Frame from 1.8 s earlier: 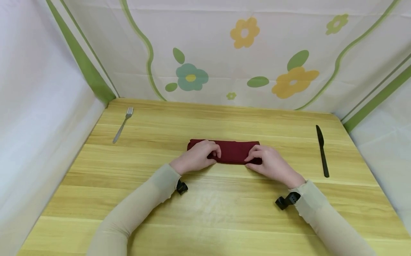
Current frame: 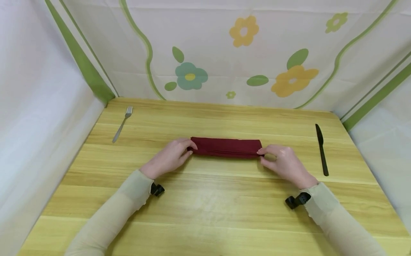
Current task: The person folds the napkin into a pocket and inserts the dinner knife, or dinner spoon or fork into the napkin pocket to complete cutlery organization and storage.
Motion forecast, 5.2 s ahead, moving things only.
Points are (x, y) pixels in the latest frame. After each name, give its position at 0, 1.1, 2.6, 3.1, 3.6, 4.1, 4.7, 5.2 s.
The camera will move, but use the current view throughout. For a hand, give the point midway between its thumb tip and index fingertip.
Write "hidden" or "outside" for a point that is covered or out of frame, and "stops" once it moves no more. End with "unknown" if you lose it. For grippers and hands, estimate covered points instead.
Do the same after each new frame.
dark red cloth napkin: (227, 147) (227, 145) (224, 154) (224, 154) (223, 157) (226, 156) (234, 151) (234, 151)
left hand: (194, 151) (193, 141) (185, 147) (188, 161) (185, 167) (202, 170) (224, 195) unknown
right hand: (261, 157) (266, 146) (258, 149) (253, 156) (252, 156) (254, 150) (247, 125) (240, 121)

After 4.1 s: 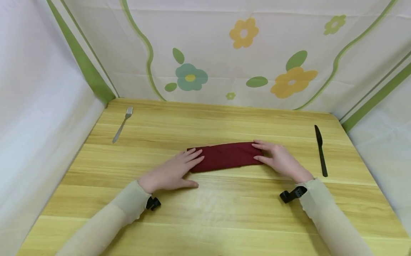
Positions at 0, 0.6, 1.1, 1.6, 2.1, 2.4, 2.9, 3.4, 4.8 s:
dark red cloth napkin: (225, 156) (233, 152) (234, 152) (234, 152) (233, 152) (233, 151) (227, 144) stops
left hand: (201, 170) (224, 195) unknown
right hand: (254, 151) (246, 126) (240, 122) (240, 123) (240, 148) (239, 151) (232, 140) (230, 142) (217, 168)

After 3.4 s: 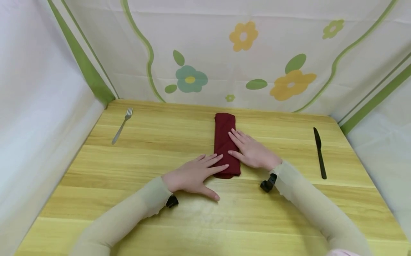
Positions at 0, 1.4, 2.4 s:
left hand: (223, 182) (139, 124) (120, 124)
right hand: (229, 143) (217, 169) unknown

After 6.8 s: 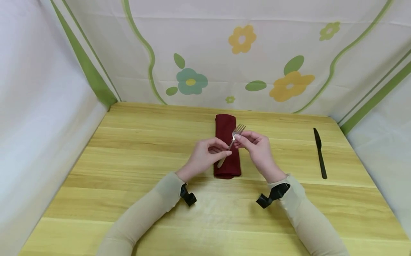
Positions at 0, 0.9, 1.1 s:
silver fork: (231, 146) (254, 131) (245, 128)
left hand: (230, 152) (237, 178) (237, 179)
right hand: (237, 136) (262, 123) (251, 118)

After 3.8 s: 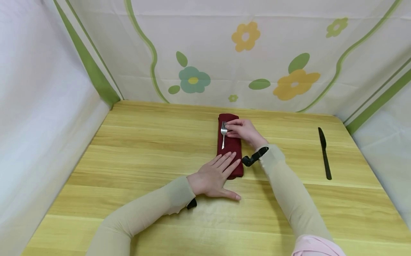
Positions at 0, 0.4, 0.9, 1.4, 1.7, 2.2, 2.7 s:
right hand: (227, 126) (227, 130) (225, 135) (227, 132) (226, 134) (225, 128) (242, 108)

